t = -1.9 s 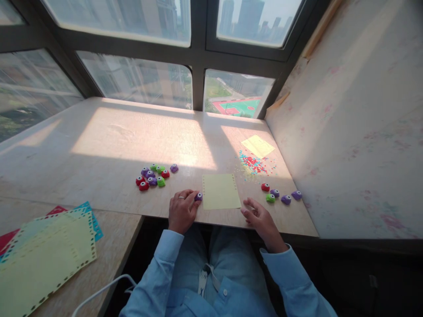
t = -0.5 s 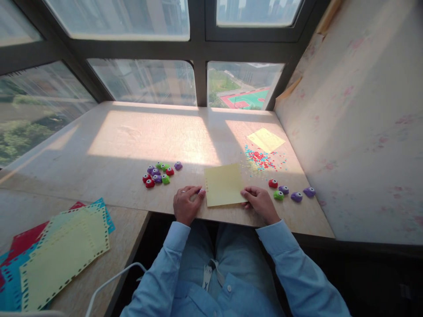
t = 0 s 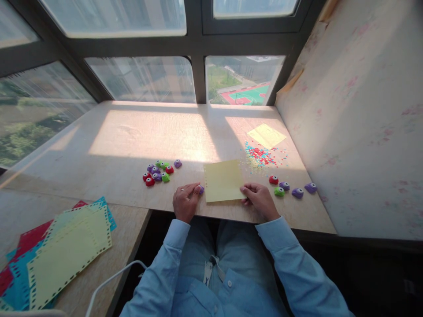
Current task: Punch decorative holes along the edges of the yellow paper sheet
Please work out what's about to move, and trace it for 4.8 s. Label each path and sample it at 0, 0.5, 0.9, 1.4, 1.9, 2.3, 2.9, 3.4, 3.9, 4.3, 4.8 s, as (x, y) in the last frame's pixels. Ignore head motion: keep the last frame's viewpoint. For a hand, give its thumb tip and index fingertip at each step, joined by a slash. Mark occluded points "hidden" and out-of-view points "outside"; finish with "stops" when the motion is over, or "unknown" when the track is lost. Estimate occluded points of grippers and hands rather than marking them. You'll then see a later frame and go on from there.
right hand: (238, 187)/(240, 190) (237, 188)/(238, 190) (235, 189)/(236, 191) (234, 187)/(234, 191) (221, 195)/(217, 186) stops

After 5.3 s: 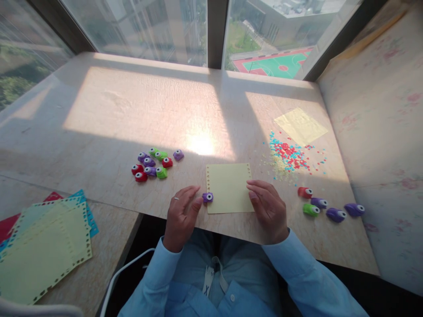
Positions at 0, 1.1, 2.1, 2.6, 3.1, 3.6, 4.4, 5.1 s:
purple craft punch: (208, 197) (209, 199) (210, 199) (210, 199) (209, 196) (207, 198) (188, 187) (270, 220)
left hand: (200, 199)/(200, 189) (218, 192)/(194, 202) (220, 193)/(196, 201) (220, 192)/(199, 203) (216, 192)/(205, 206) (215, 188)/(197, 202) (194, 195)/(191, 184) (262, 231)/(264, 223)
right hand: (252, 194)/(246, 188) (257, 189)/(251, 188) (258, 189)/(251, 188) (257, 189)/(250, 188) (256, 190)/(249, 189) (252, 191)/(246, 191) (264, 195)/(256, 192) (269, 236)/(263, 215)

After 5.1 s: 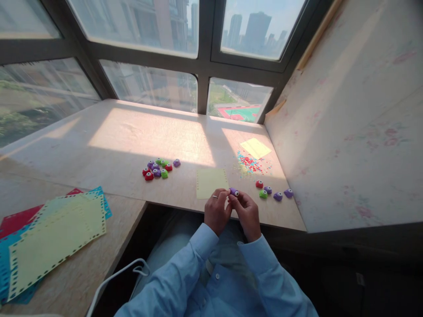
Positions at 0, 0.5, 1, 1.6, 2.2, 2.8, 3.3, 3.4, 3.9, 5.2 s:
purple craft punch: (233, 192) (238, 181) (232, 183) (232, 182) stops
left hand: (229, 199)/(231, 194) (231, 196)/(224, 185) (230, 195)/(223, 187) (229, 195)/(223, 187) (232, 198)/(225, 185) (230, 194)/(224, 185) (232, 198)/(227, 188) (230, 196)/(226, 186) (230, 192)/(227, 183) (221, 185)/(217, 175)
right hand: (231, 196)/(230, 190) (240, 184)/(236, 178) (236, 185)/(229, 180) (234, 183)/(228, 180) stops

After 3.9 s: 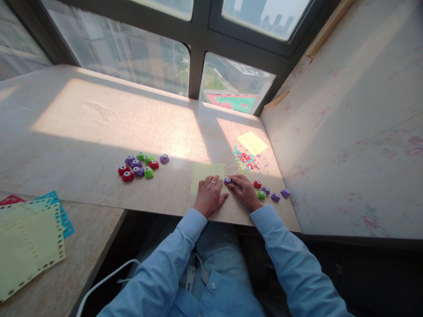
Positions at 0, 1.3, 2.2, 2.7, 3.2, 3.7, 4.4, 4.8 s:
left hand: (228, 194)/(224, 184) (218, 186)/(212, 174) stops
right hand: (229, 184)/(226, 178) (229, 184)/(227, 179) (230, 184)/(228, 178) (230, 184)/(228, 178) (230, 185)/(228, 178) (229, 185)/(228, 178) (231, 176)/(233, 176) (226, 177)/(231, 178)

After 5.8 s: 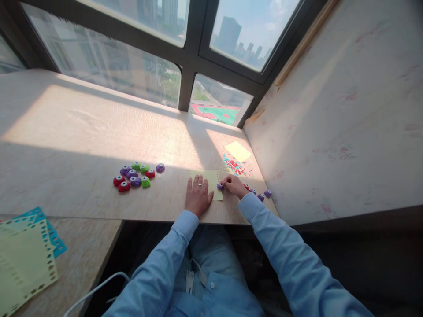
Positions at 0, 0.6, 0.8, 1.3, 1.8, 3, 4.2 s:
purple craft punch: (221, 187) (229, 185) (236, 186) (249, 184) (254, 192) (244, 200) (244, 200)
left hand: (212, 191)/(207, 180) (212, 191)/(207, 181) (212, 191)/(207, 181) (212, 191)/(206, 180) (212, 191)/(206, 181) (195, 185)/(199, 182) (156, 184)/(152, 176)
right hand: (220, 182)/(223, 184) (230, 188)/(226, 182) (237, 188)/(233, 183) (249, 182)/(248, 184) (253, 190)/(251, 190) (233, 207)/(228, 206) (234, 207)/(230, 205)

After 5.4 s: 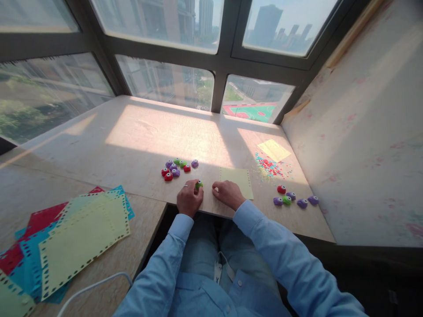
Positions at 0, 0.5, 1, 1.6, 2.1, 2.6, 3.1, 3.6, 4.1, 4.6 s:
green craft punch: (199, 185) (198, 186) (199, 186) (199, 186) (199, 186) (199, 185) (198, 186) (203, 186) (215, 187) (215, 186)
left hand: (199, 188)/(199, 181) (199, 188)/(199, 182) (199, 188)/(199, 182) (199, 188)/(199, 182) (199, 188)/(199, 182) (199, 188)/(199, 182) (199, 187)/(198, 182) (202, 189)/(202, 182) (214, 189)/(215, 183) (214, 189)/(215, 183)
right hand: (215, 190)/(215, 190) (215, 190)/(214, 191) (215, 191)/(214, 191) (216, 192)/(214, 191) (215, 192)/(216, 193) (224, 185)/(223, 186) (274, 166)/(273, 165) (255, 193)/(256, 189) (257, 192)/(259, 189) (258, 191)/(259, 191)

